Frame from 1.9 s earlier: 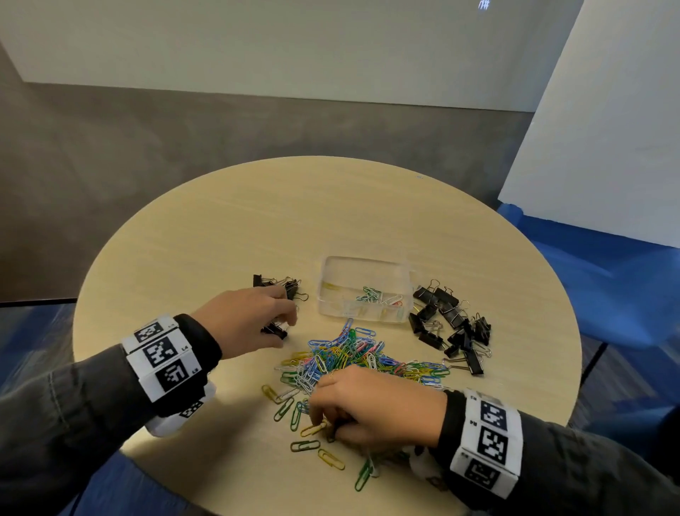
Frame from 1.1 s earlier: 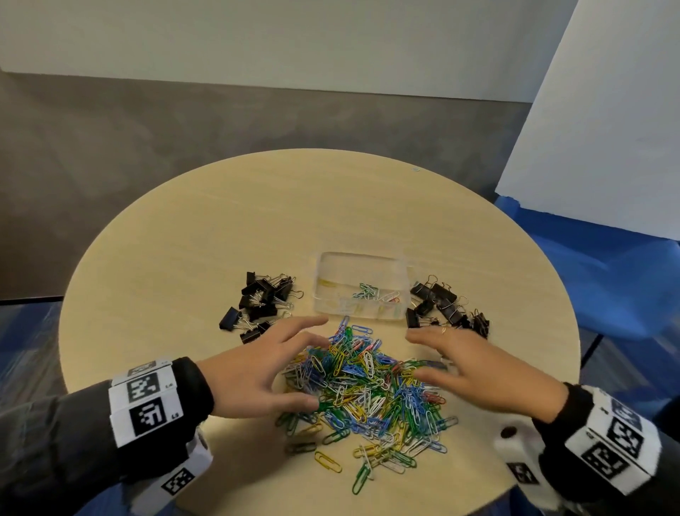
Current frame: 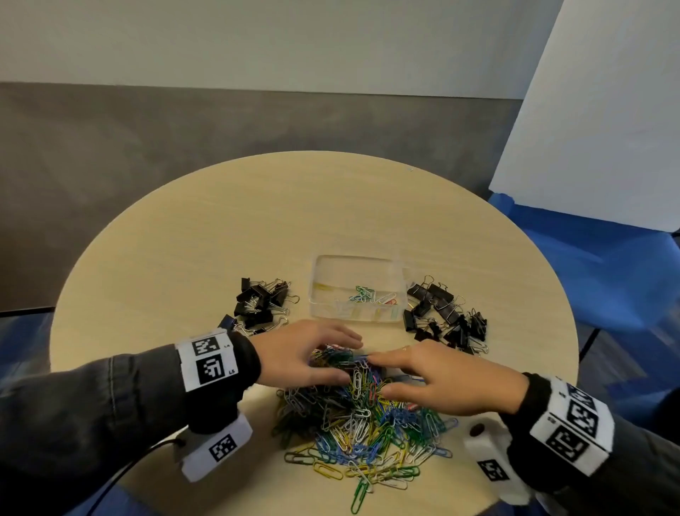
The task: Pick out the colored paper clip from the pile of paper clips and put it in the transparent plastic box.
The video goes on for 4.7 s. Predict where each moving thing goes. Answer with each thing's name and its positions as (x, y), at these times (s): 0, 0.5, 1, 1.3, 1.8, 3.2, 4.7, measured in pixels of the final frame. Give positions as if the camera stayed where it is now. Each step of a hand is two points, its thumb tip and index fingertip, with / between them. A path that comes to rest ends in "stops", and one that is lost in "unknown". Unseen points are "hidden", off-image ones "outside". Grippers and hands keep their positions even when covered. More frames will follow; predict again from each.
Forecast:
transparent plastic box: (357, 288) (357, 290) (355, 311) stops
left hand: (355, 374)/(367, 342) (342, 354)/(356, 302) (330, 372)/(350, 315) (322, 402)/(325, 377) (375, 505)/(390, 503) (339, 373)/(350, 358) (344, 311)/(351, 296)
right hand: (375, 386)/(361, 357) (414, 405)/(403, 346) (416, 417)/(407, 351) (438, 445)/(432, 394) (415, 401)/(423, 393) (399, 371)/(387, 363) (376, 353)/(363, 339)

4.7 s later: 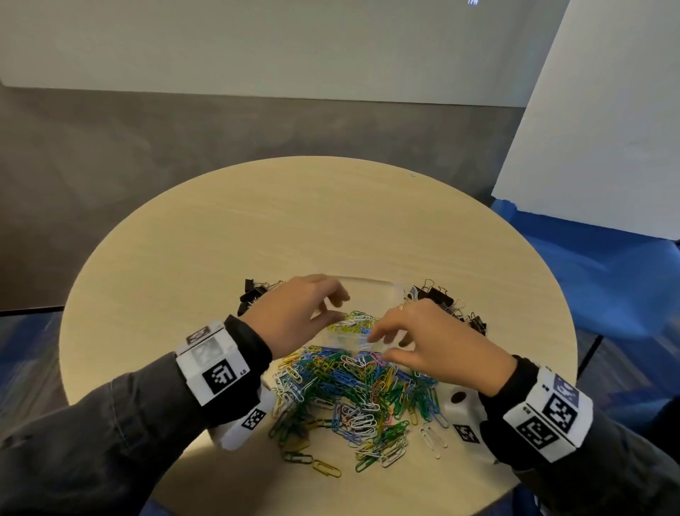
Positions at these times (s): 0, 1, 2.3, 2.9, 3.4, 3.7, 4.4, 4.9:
pile of colored paper clips: (356, 401) (357, 404) (353, 413) (360, 407) (355, 405) (355, 405) (367, 413) (371, 410)
left hand: (345, 312)/(352, 297) (333, 361)/(344, 350) (330, 395)/(353, 356) (334, 361)/(344, 360) (339, 309)/(350, 308) (339, 309)/(350, 303) (352, 416)/(386, 374) (340, 384)/(366, 373)
right hand: (375, 353)/(363, 340) (386, 348)/(382, 346) (365, 401)/(353, 367) (379, 334)/(378, 329) (381, 344)/(388, 342) (408, 384)/(403, 352) (413, 369)/(410, 378) (393, 317)/(394, 320)

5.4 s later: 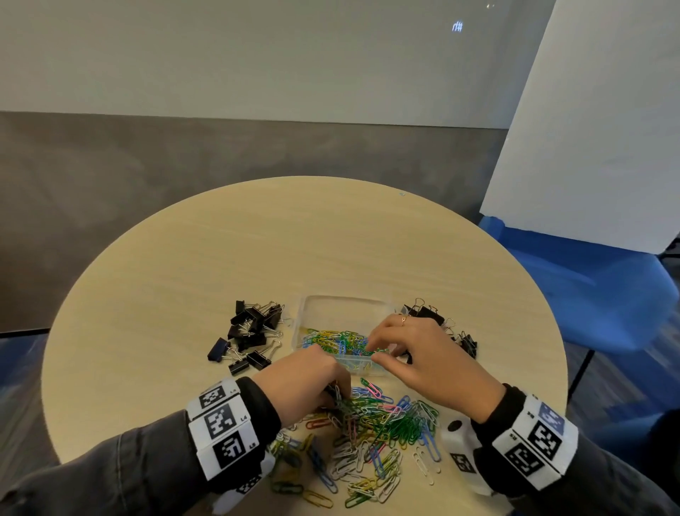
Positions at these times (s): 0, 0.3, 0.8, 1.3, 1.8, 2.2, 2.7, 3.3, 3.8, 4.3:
pile of colored paper clips: (363, 436) (342, 430) (342, 430) (342, 430) (342, 430) (342, 430) (325, 440) (332, 454) (352, 445) (353, 426)
left hand: (338, 392)/(357, 387) (337, 388)/(354, 383) (323, 328)/(338, 311) (316, 341)/(351, 321) (313, 346)/(318, 346) (314, 318)/(324, 302) (287, 428)/(308, 366) (313, 425)/(328, 376) outside/(311, 367) (327, 414)/(345, 384)
right hand: (369, 352)/(365, 354) (369, 371)/(377, 383) (374, 376)/(380, 391) (383, 407)/(360, 383) (378, 411)/(361, 389) (380, 401)/(365, 381) (339, 416)/(313, 366) (358, 414)/(324, 396) (421, 510)/(415, 374) (377, 412)/(362, 398)

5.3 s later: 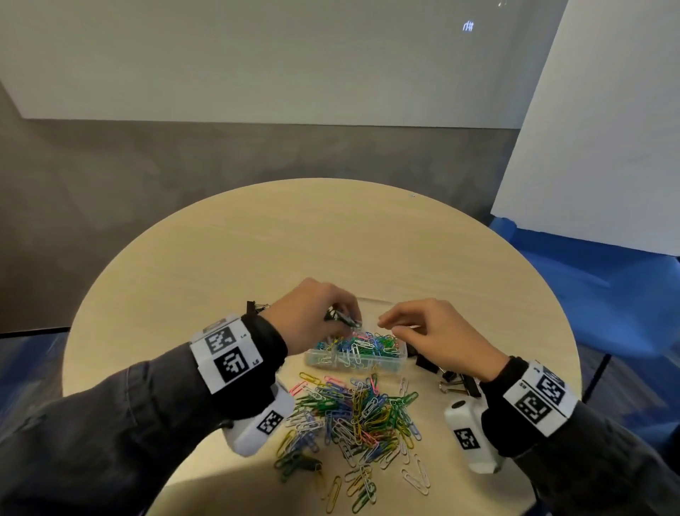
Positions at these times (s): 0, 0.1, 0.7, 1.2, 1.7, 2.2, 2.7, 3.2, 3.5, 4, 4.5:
pile of colored paper clips: (351, 426) (351, 426) (351, 426) (351, 426) (359, 442) (353, 439) (355, 436) (363, 420) (358, 408) (349, 418) (349, 418)
left hand: (354, 328)/(360, 323) (365, 309)/(372, 302) (345, 347)/(350, 347) (302, 399)/(336, 375) (344, 430)/(368, 380) (292, 493)/(322, 384) outside/(335, 371) (355, 431)/(358, 379) (348, 390)/(358, 377) (349, 343)/(357, 339) (339, 335)/(355, 325)
right hand: (393, 325)/(377, 326) (395, 323)/(379, 325) (382, 347)/(363, 349) (401, 405)/(373, 370) (374, 425)/(348, 379) (417, 511)/(397, 383) outside/(392, 381) (358, 462)/(351, 381) (375, 406)/(363, 398) (375, 334)/(373, 327) (377, 355)/(365, 349)

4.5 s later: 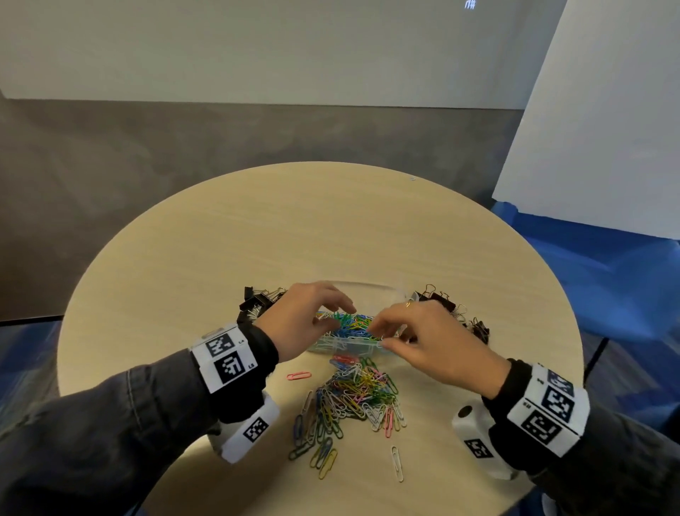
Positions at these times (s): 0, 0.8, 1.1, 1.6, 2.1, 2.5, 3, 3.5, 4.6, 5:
pile of colored paper clips: (351, 402) (349, 411) (362, 412) (363, 416) (358, 415) (355, 419) (355, 419) (349, 418) (356, 416) (363, 415)
left hand: (339, 321)/(356, 310) (346, 440)/(362, 360) (346, 409)/(360, 377) (341, 393)/(351, 376) (337, 379)/(346, 369) (352, 314)/(357, 305) (314, 352)/(327, 336) (306, 385)/(328, 357) (347, 443)/(350, 358) (361, 450)/(353, 378)
right hand: (378, 341)/(366, 334) (369, 391)/(347, 384) (374, 361)/(369, 350) (371, 420)/(363, 367) (381, 403)/(382, 394) (379, 316)/(374, 311) (365, 387)/(347, 362) (362, 391)/(339, 360) (377, 442)/(365, 356) (351, 462)/(355, 389)

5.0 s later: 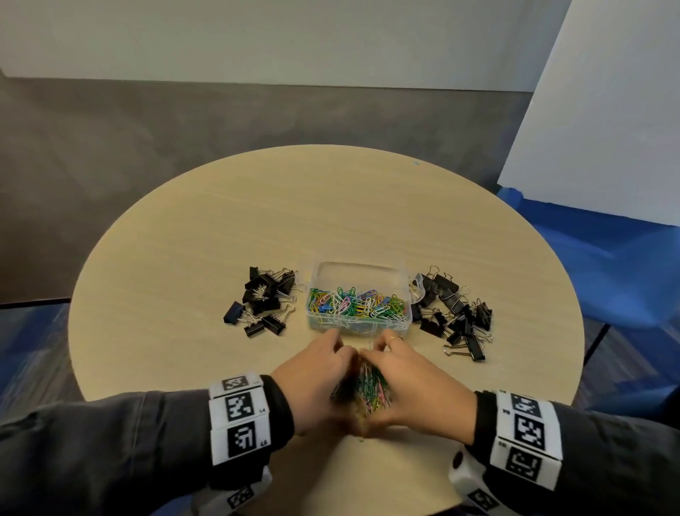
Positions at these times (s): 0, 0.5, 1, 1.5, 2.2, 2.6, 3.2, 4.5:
pile of colored paper clips: (367, 388) (369, 378) (366, 377) (361, 378) (364, 373) (363, 381) (363, 381) (363, 390)
left hand: (365, 421)/(357, 354) (345, 356)/(349, 353) (344, 293)/(353, 277) (333, 421)/(324, 326) (351, 365)/(354, 352) (348, 321)/(350, 316) (327, 306)/(342, 291) (345, 390)/(350, 369)
right hand: (355, 432)/(358, 365) (385, 362)/(370, 359) (388, 292)/(371, 286) (381, 422)/(375, 339) (375, 367)/(375, 367) (383, 298)/(385, 294) (383, 347)/(374, 331) (383, 317)/(385, 313)

